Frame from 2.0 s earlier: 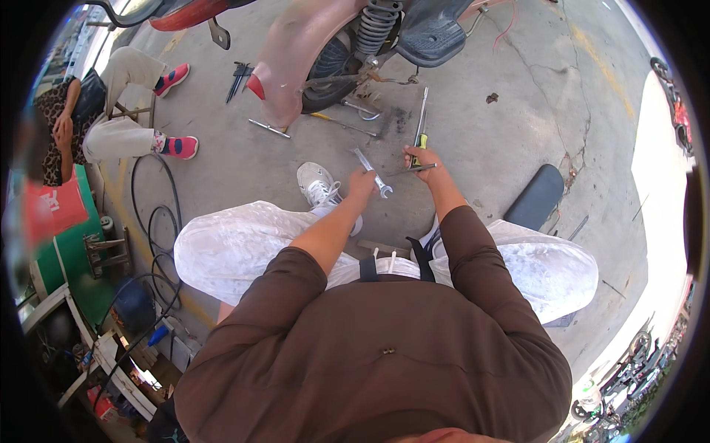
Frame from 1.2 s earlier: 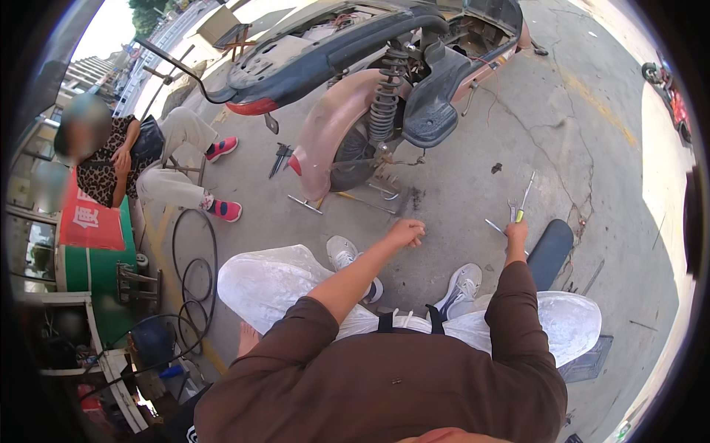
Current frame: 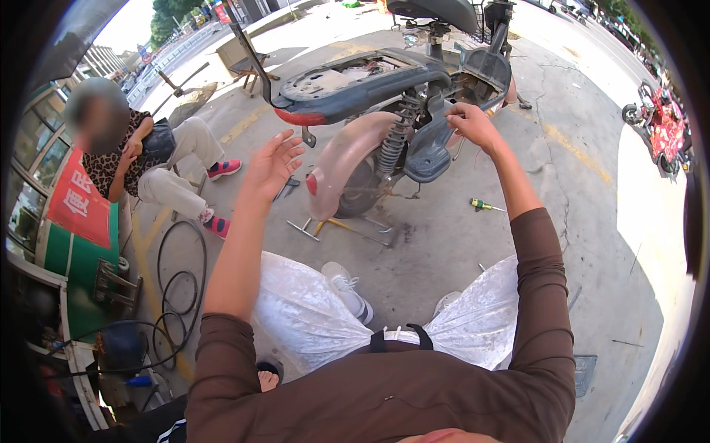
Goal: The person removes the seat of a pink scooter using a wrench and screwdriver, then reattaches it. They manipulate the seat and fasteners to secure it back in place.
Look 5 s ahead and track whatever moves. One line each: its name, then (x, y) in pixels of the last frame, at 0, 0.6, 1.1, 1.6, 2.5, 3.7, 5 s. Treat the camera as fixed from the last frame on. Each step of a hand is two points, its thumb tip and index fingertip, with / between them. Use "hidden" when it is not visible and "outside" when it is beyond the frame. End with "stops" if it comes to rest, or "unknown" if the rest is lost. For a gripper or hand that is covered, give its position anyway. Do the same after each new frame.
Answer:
left hand: (277, 132)/(292, 130) (283, 126)/(302, 130) (268, 121)/(287, 122) (274, 120)/(296, 129) (308, 141)/(296, 135) (279, 139)/(276, 148) (267, 140)/(274, 145)
right hand: (451, 121)/(447, 118) (524, 166)/(524, 162) (506, 252)/(507, 255) (480, 234)/(478, 234) (414, 115)/(412, 106) (402, 118)/(399, 114) (431, 105)/(422, 105)

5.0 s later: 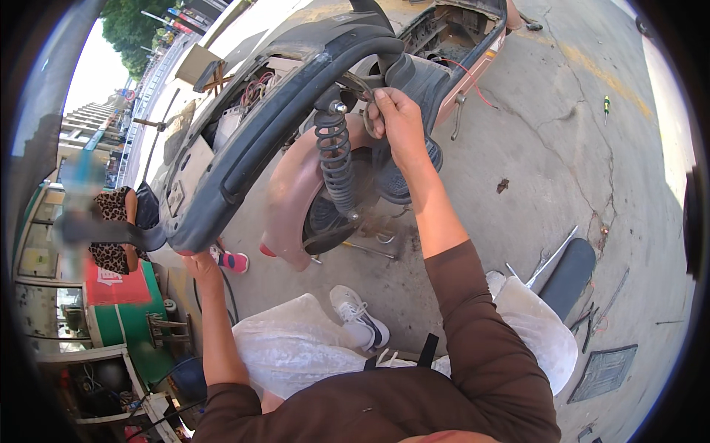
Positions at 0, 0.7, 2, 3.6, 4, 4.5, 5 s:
silver ribbed controller box: (227, 127) (227, 127) (230, 128) hidden (246, 111) (245, 107) (242, 106)
left hand: (187, 254)/(209, 230) (210, 248)/(224, 238) (233, 244)/(229, 229) (223, 228)/(223, 220) (225, 244)/(232, 227) (232, 238)/(233, 226) (237, 233)/(237, 224)
right hand: (379, 92)/(367, 95) (373, 87)/(365, 87) (232, 96)/(247, 87) (243, 86)/(255, 85) (236, 92)/(249, 86) (234, 76)/(246, 74) (239, 69)/(249, 67)

